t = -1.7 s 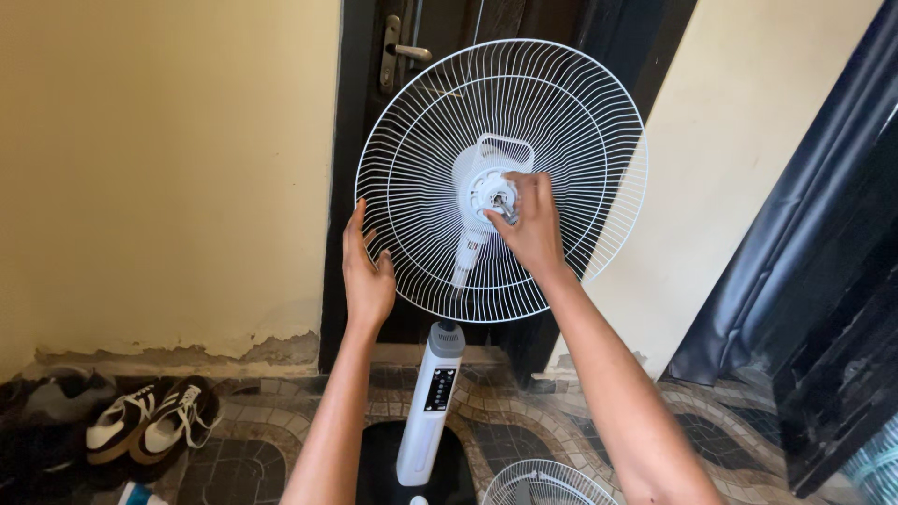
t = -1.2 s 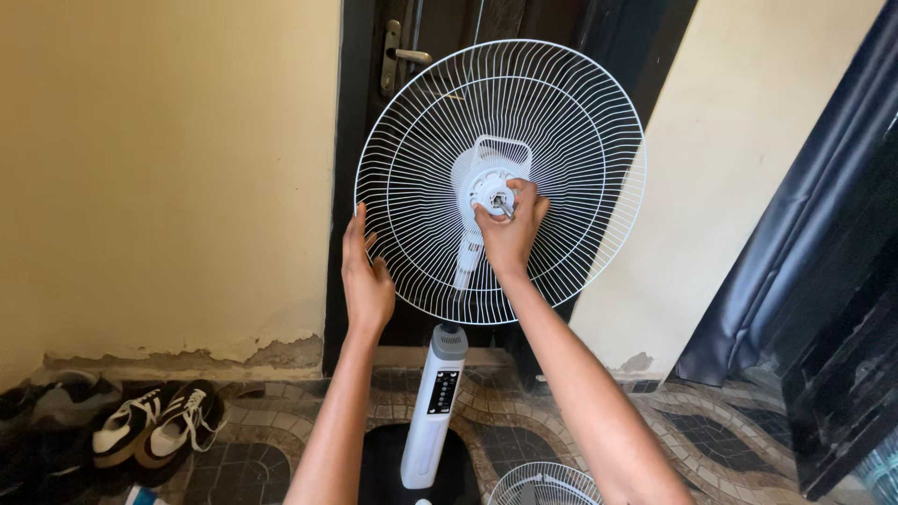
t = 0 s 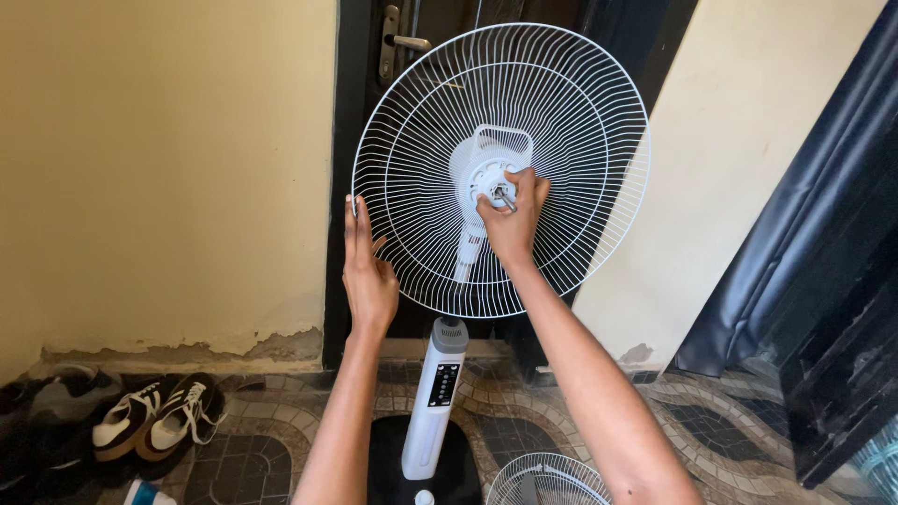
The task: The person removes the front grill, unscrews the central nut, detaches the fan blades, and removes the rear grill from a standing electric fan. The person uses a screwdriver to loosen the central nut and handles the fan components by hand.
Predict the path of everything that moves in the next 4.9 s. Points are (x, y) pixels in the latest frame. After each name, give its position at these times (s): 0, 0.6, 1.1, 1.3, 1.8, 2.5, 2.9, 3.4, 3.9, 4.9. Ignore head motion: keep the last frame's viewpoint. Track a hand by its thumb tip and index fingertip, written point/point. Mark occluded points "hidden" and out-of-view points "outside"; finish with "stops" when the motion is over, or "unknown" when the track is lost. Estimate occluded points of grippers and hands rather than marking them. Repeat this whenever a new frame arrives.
right hand: (481, 200)/(507, 178) (497, 211)/(496, 185) (492, 198)/(510, 214) (497, 208)/(515, 196) (487, 204)/(520, 189) (487, 210)/(495, 179) (499, 211)/(490, 177) (481, 191)/(517, 180) (489, 208)/(512, 170) (490, 198)/(510, 165)

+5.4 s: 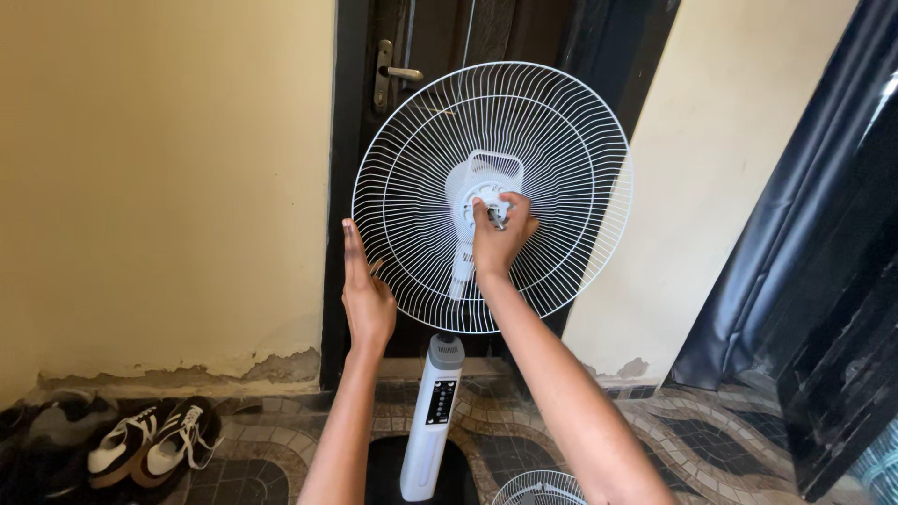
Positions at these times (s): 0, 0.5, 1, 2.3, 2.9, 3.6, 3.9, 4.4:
right hand: (476, 202)/(505, 193) (476, 226)/(490, 196) (474, 227)/(490, 198) (471, 213)/(510, 196) (503, 233)/(483, 202) (476, 228)/(483, 200) (472, 216)/(511, 195) (488, 234)/(478, 197)

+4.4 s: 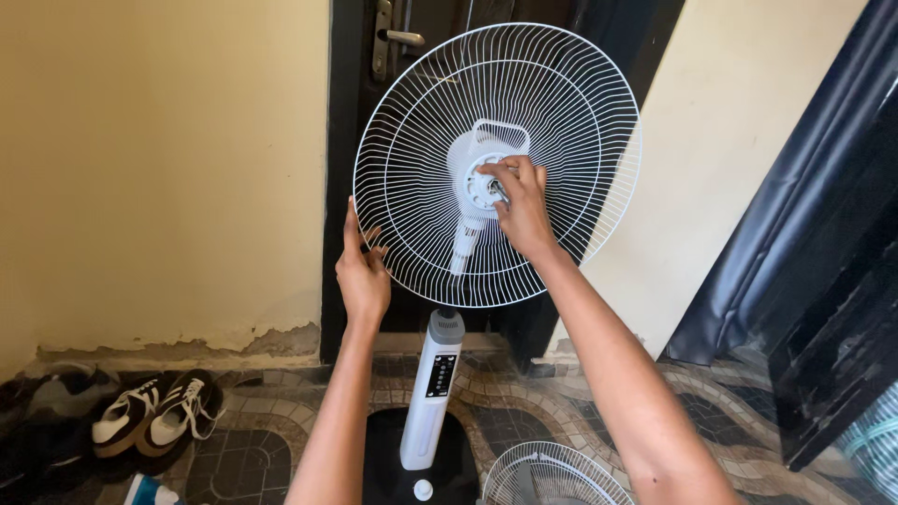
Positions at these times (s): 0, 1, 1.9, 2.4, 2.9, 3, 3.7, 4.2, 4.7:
right hand: (493, 207)/(484, 168) (477, 194)/(517, 167) (479, 202)/(497, 160) (478, 189)/(516, 170) (497, 205)/(503, 157) (479, 203)/(512, 159) (472, 192)/(508, 165) (476, 193)/(517, 167) (479, 203)/(513, 163)

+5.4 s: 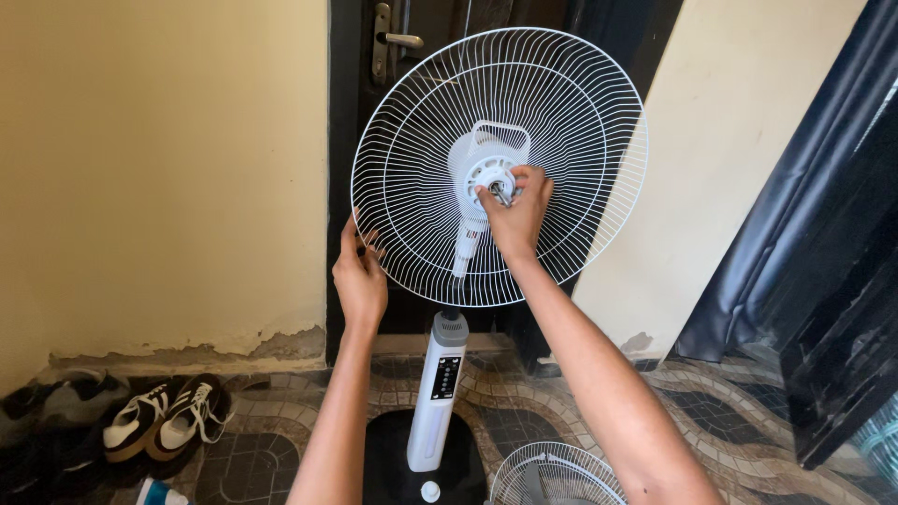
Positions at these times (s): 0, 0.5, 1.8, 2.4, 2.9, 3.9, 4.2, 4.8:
white plastic ring nut: (497, 187) (497, 188) (499, 196) (507, 327) (468, 392) (463, 480) stops
left hand: (367, 248)/(352, 213) (365, 250)/(351, 212) (365, 231)/(334, 202) (321, 261)/(311, 252) (431, 427)/(431, 417) (431, 465)/(425, 447) (429, 461)/(423, 445) (425, 456)/(422, 436)
right hand: (479, 193)/(515, 167) (476, 197)/(515, 170) (484, 214)/(513, 171) (534, 318)/(500, 309) (483, 387)/(474, 381) (467, 491)/(467, 478) (463, 494)/(460, 476) (460, 504)/(460, 479)

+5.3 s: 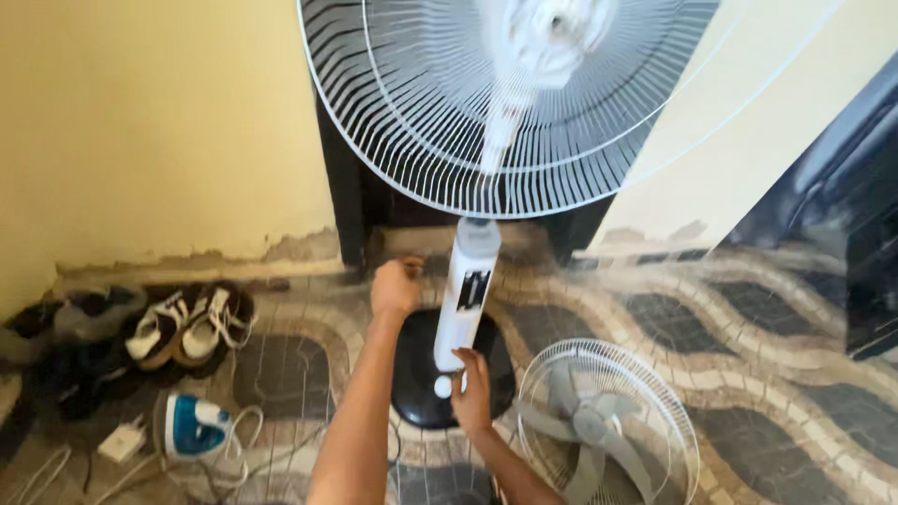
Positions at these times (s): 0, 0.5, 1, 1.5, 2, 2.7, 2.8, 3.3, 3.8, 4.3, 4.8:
white wire rear fan grill: (550, 35) (550, 35) (536, 19) (540, 37) (581, 21) (726, 137) (739, 160) (669, 303) (595, 378) (581, 398) (578, 407)
left hand: (416, 274)/(418, 266) (322, 139)/(323, 116) (376, 105)/(294, 61) (346, 100)/(296, 50) (362, 101)/(290, 47) (540, 170)/(554, 153) (560, 186)/(572, 172) (574, 344)/(564, 319) (523, 404)/(518, 389) (518, 422)/(509, 401) (523, 399)/(501, 374)
right hand: (461, 374)/(455, 353) (578, 167)/(601, 131) (668, 144)/(715, 106) (681, 139)/(736, 86) (809, 127)/(817, 90) (893, 207)/(861, 192) outside/(878, 214) (802, 337)/(788, 352) (687, 407)/(692, 415) (656, 432)/(668, 439) (650, 413)/(663, 408)

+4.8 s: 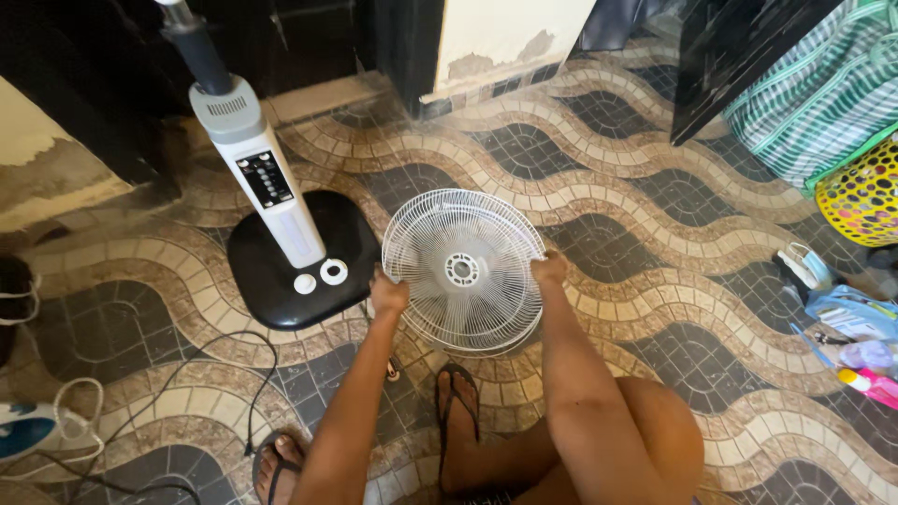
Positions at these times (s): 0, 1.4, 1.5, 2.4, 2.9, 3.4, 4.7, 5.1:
white wire rear fan grill: (462, 269) (344, 257) stops
left hand: (403, 279)/(374, 261) outside outside outside outside outside outside outside
right hand: (530, 253)/(543, 245) outside outside outside outside outside outside outside

